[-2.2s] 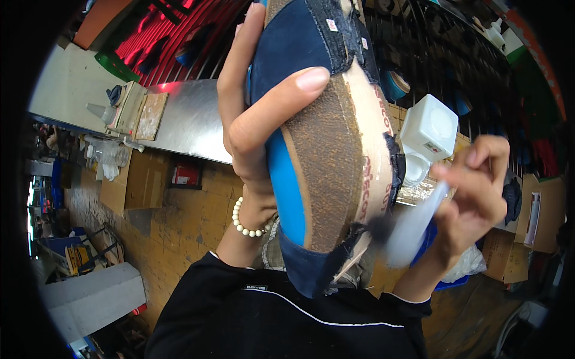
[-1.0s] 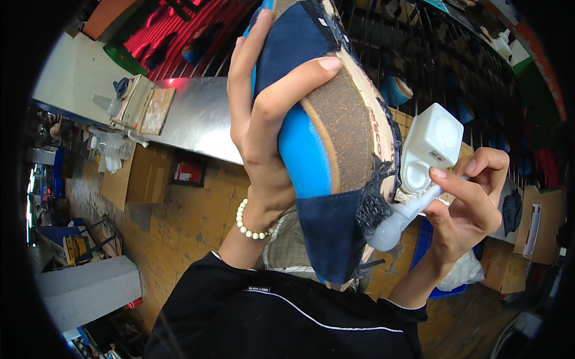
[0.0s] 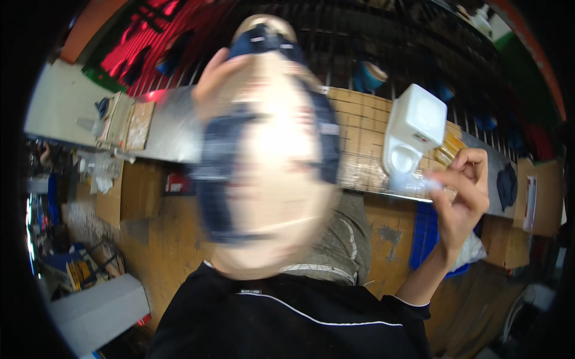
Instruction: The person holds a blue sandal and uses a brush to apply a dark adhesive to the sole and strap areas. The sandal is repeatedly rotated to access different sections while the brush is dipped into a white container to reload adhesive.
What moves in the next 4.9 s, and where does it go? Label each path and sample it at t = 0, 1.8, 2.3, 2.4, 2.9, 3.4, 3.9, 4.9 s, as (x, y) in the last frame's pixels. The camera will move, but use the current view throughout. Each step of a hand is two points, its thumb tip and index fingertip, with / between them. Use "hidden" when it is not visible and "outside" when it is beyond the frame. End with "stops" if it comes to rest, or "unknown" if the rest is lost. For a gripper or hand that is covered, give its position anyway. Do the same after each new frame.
navy strap sandal on blue last: (268, 153) (279, 138) (283, 154) (285, 153) (285, 151) (295, 146) (242, 130) (226, 34)
white glue brush with dark bristles: (420, 184) (370, 237) (359, 243) (369, 242) (375, 232) (347, 191) (466, 107) (450, 133)
left hand: (280, 110)/(228, 64) (274, 100)/(238, 73) (288, 91)/(258, 66) (289, 89)/(259, 64) (299, 91)/(270, 66) (324, 131)/(289, 92) (180, 164)/(227, 96) (244, 30)/(235, 27)
right hand: (416, 188)/(429, 169) (358, 231)/(389, 190) (361, 230)/(387, 192) (364, 228)/(391, 191) (369, 225)/(393, 190) (369, 195)/(389, 167) (459, 126)/(463, 124) (445, 144)/(444, 143)

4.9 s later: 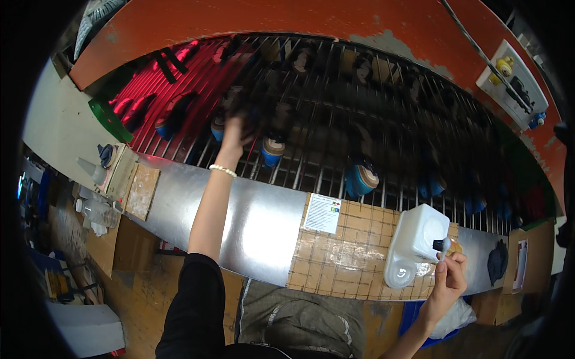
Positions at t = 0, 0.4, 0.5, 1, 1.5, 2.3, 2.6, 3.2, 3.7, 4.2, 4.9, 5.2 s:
navy strap sandal on blue last: (228, 112) (226, 117) (226, 119) (223, 130) (217, 148) stops
navy strap sandal on blue last: (275, 140) (253, 145) (248, 153) (274, 309) outside (352, 318) (360, 314) (370, 321) (372, 323) (378, 327) (375, 329) (373, 331)
white glue brush with dark bristles: (444, 250) (450, 272) (449, 271) (411, 276) (409, 283) (393, 322) (408, 312) (436, 306) (415, 349) (421, 355) (420, 350) (412, 357)
left hand: (247, 113)/(238, 105) (250, 134)/(248, 117) (214, 138)/(224, 121) (208, 257)/(241, 223) (199, 302)/(241, 275) outside/(352, 291) outside/(354, 304) outside/(362, 304) outside/(366, 304) outside/(369, 302) outside/(371, 298) outside/(377, 311)
right hand: (438, 262)/(437, 258) (445, 287)/(445, 283) (447, 289)/(446, 286) (417, 285)/(424, 281) (413, 287)/(419, 286) (390, 337)/(425, 314) (417, 327)/(445, 308) (440, 317)/(460, 295) (412, 346)/(441, 316) (420, 348)/(443, 317) (424, 346)/(445, 311) (420, 349)/(439, 318)

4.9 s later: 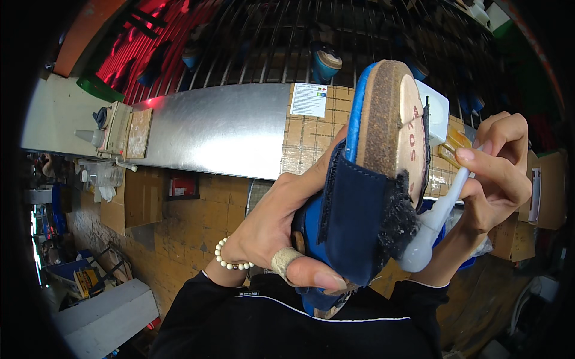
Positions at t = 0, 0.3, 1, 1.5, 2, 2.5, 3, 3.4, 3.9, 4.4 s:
navy strap sandal on blue last: (370, 184) (367, 186) (324, 180) (329, 175) (333, 178) (331, 179) (313, 180) (219, 162) (233, 127) (217, 136)
white glue brush with dark bristles: (436, 217) (426, 228) (408, 191) (397, 168) (402, 212) (395, 239) (392, 259) (429, 164) (432, 178) (383, 212)
left hand: (323, 294)/(359, 144) (316, 314)/(365, 151) (236, 173)/(339, 121) (252, 188)/(332, 125) (284, 169)/(361, 130) (269, 93)/(361, 88) (227, 107)/(334, 79) (200, 106)/(256, 95) (138, 158)/(171, 90) (150, 219)/(110, 140)
right hand: (441, 210)/(456, 151) (437, 215)/(450, 159) (413, 195)/(431, 149) (427, 182)/(444, 143) (413, 208)/(432, 154) (407, 234)/(423, 175) (406, 251)/(417, 200) (440, 173)/(448, 169) (439, 189)/(441, 184) (391, 225)/(424, 177)

